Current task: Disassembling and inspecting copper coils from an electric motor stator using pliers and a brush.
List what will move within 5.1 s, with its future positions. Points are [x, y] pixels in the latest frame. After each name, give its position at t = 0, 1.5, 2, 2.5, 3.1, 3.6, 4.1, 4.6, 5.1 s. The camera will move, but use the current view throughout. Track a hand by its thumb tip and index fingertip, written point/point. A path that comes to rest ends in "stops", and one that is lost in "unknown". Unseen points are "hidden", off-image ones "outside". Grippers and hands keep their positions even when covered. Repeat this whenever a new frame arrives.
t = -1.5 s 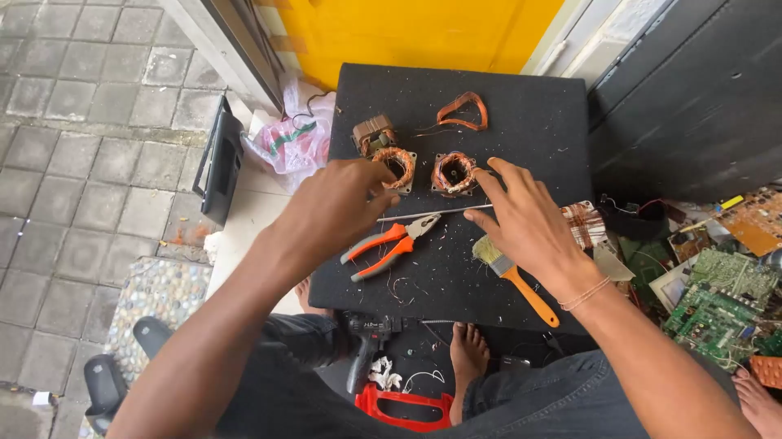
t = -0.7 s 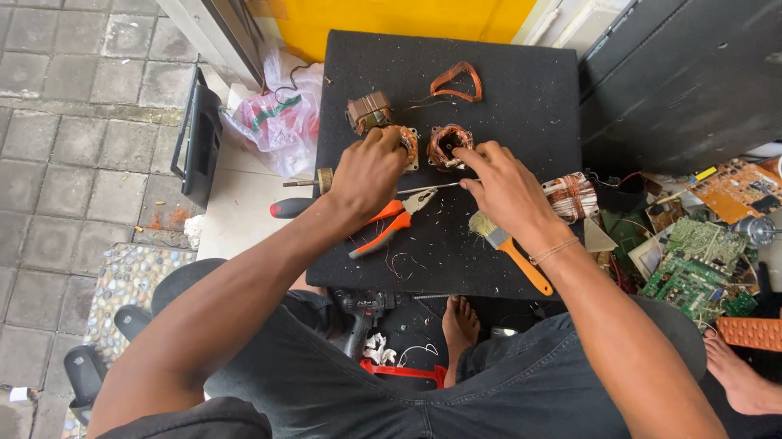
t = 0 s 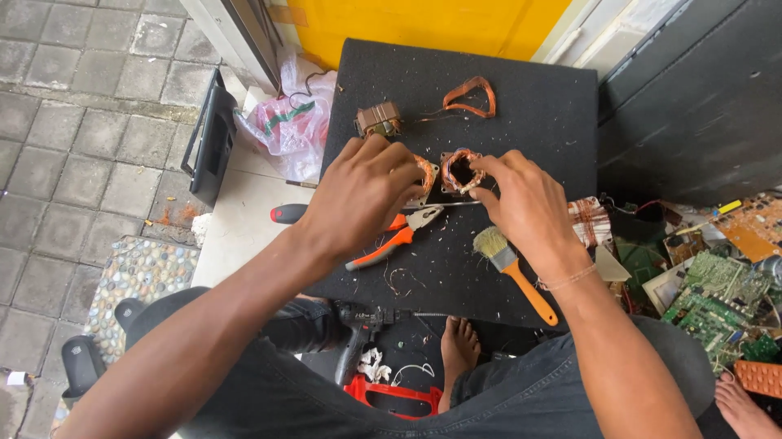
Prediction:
left hand: [423, 189]/[419, 178] [464, 338]/[471, 321] [451, 362]/[469, 355] [405, 391]/[420, 378] [343, 364]/[356, 353] unknown
right hand: [479, 196]/[475, 173] [468, 189]/[468, 174] [470, 176]/[470, 171] [473, 186]/[472, 179] [471, 184]/[470, 179] [466, 191]/[467, 177] [473, 194]/[474, 177] [476, 195]/[475, 178] [495, 187]/[490, 171]

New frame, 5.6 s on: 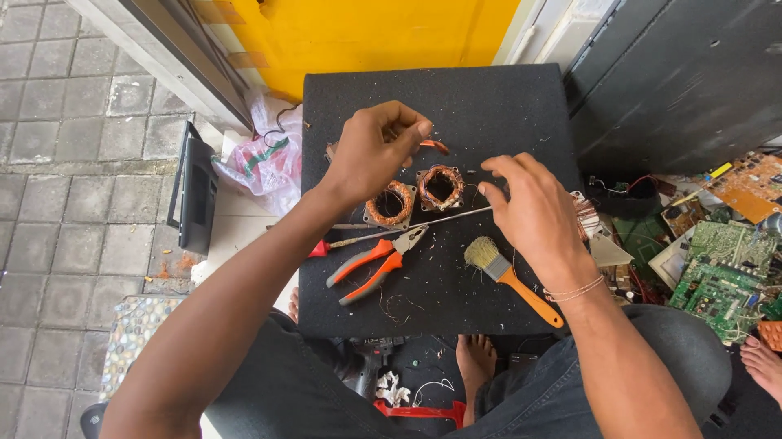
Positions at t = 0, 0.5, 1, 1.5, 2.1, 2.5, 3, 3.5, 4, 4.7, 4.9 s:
loose copper coil loop: [430, 141] [445, 166] [517, 122] [655, 95] [512, 159] stops
thin copper wire strand: hidden hidden [422, 120] [470, 123] [352, 115] [404, 142] [612, 312] [561, 292] [447, 163] [479, 214] [463, 218]
left hand: [426, 126]/[426, 129] [428, 161]/[442, 155] [349, 152]/[383, 155] [303, 157]/[320, 175] [326, 141]/[336, 131] [355, 125]/[365, 96] [425, 182]/[430, 154] [604, 332]/[596, 299] [456, 211]/[478, 220] [440, 242]/[453, 239] [443, 242]/[454, 242]
right hand: [485, 187]/[484, 168] [439, 178]/[442, 162] [551, 106]/[542, 99] [703, 91]/[696, 75] [529, 144]/[523, 136] [399, 254]/[393, 199] [408, 287]/[402, 291] [416, 290]/[431, 297] [476, 204]/[471, 199] [493, 184]/[477, 177] [468, 224]/[445, 189]

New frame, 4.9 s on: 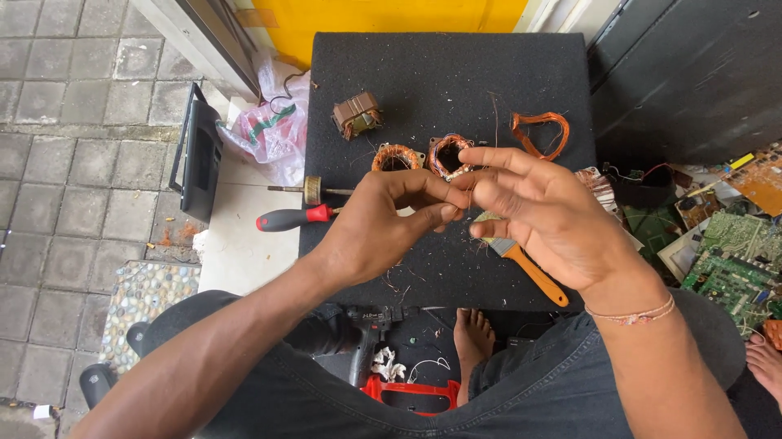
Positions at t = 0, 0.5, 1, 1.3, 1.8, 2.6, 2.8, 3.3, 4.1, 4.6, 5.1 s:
thin copper wire strand: [479, 185] [488, 162] [474, 174] [457, 181] [453, 179] [467, 170] [467, 172] [479, 179] [453, 182] [445, 190] [425, 233]
left hand: [456, 209]/[468, 209] [446, 184]/[444, 205] [437, 180]/[441, 197] [440, 178]/[443, 196] [432, 176]/[443, 177] [435, 179]/[468, 180] [443, 178]/[471, 184] [459, 200]/[476, 201] [446, 183]/[434, 193] [443, 187]/[430, 197] [447, 196]/[429, 204]
right hand: [484, 191]/[460, 155] [478, 204]/[457, 194] [486, 184]/[480, 174] [463, 197]/[458, 189] [460, 192]/[463, 191] [474, 169]/[477, 174] [477, 166]/[481, 169] [490, 163]/[494, 171] [464, 186]/[461, 183] [447, 198]/[448, 196] [452, 201]/[442, 188]

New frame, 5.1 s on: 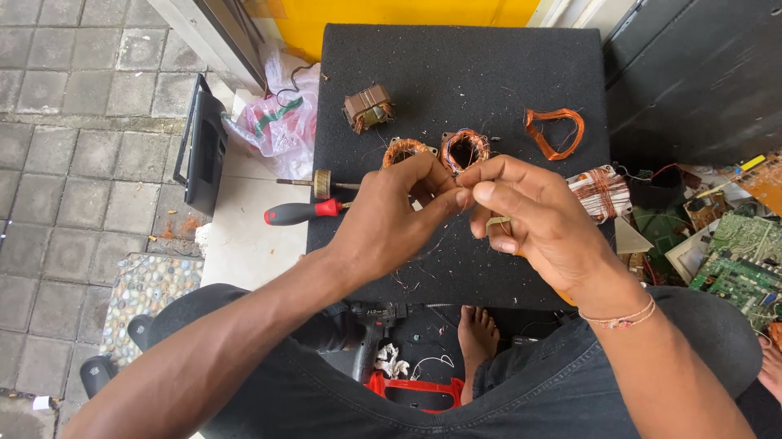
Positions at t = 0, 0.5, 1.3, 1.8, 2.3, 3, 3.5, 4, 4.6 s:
thin copper wire strand: [442, 232] [437, 239] [457, 241] [452, 248] [451, 214] [560, 315] [627, 125] [620, 125] [613, 125]
left hand: [467, 194]/[447, 202] [461, 203]/[457, 192] [464, 197]/[457, 209] [463, 184]/[454, 194] [452, 188]/[456, 182] [408, 141]/[406, 148] [326, 85]/[325, 89] [323, 104]/[321, 92] [447, 169]/[447, 171]
right hand: [471, 199]/[460, 185] [473, 178]/[479, 171] [483, 170]/[475, 168] [476, 183]/[466, 191] [472, 193]/[463, 193] [550, 175]/[527, 197] outside unknown

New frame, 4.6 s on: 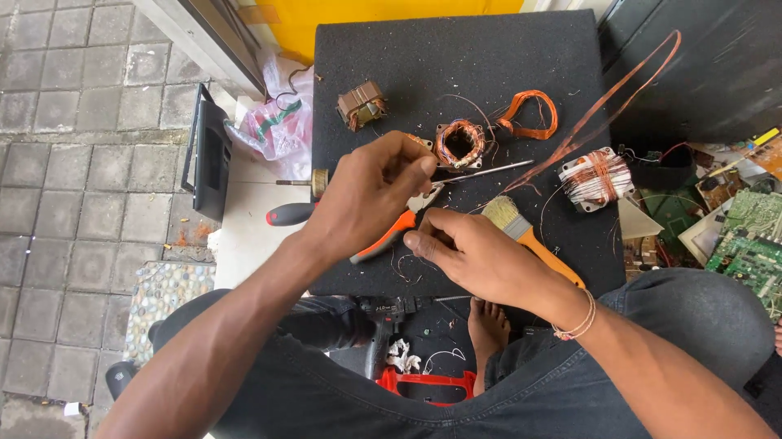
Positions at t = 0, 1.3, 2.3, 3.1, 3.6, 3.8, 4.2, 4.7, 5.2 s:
thin copper wire strand: [599, 107] [396, 98] [412, 149] [439, 94] [377, 91] [379, 88] [423, 78] [415, 74] [413, 72]
left hand: [434, 161]/[435, 163] [399, 121]/[405, 120] [357, 98]/[363, 114] [370, 113]/[357, 100] [442, 164]/[441, 174] [442, 164]/[441, 175] [442, 168]/[435, 189] [435, 153]/[438, 160] [433, 158]/[434, 175]
right hand: [413, 235]/[419, 253] [378, 290]/[387, 275] [450, 193]/[436, 203] [490, 161]/[473, 183] [471, 175]/[457, 183] [468, 173]/[464, 173] [459, 181]/[462, 182] [452, 186]/[454, 182] [457, 178]/[458, 174]

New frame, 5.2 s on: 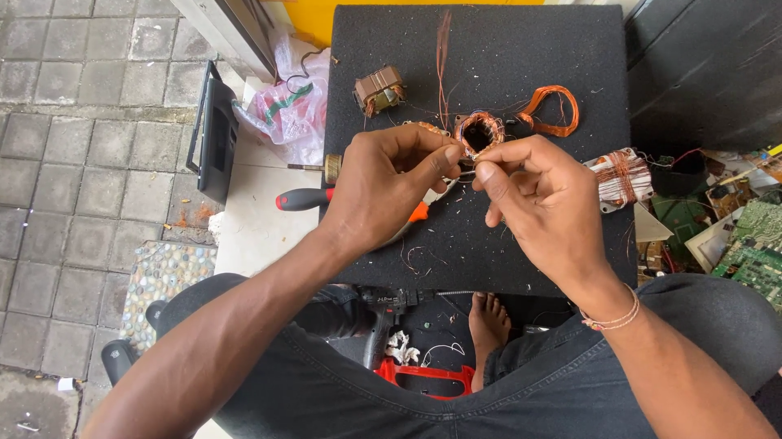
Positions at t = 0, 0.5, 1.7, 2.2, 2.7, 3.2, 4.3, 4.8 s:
thin copper wire strand: [442, 59] [463, 56] [469, 45] [460, 52] [473, 60] [471, 62] [454, 63] [477, 60]
left hand: [457, 149]/[456, 167] [447, 160]/[448, 170] [477, 170]/[477, 179] [470, 170]/[468, 176] [467, 166]/[468, 164] [467, 170]/[474, 164] [464, 157]/[463, 166] [477, 175]/[478, 175]
right hand: [480, 171]/[480, 167] [499, 158]/[497, 162] [491, 164]/[495, 160] [488, 166]/[492, 169] [492, 171]/[489, 177] [493, 178]/[490, 182] [478, 173]/[483, 180] [494, 165]/[493, 172]

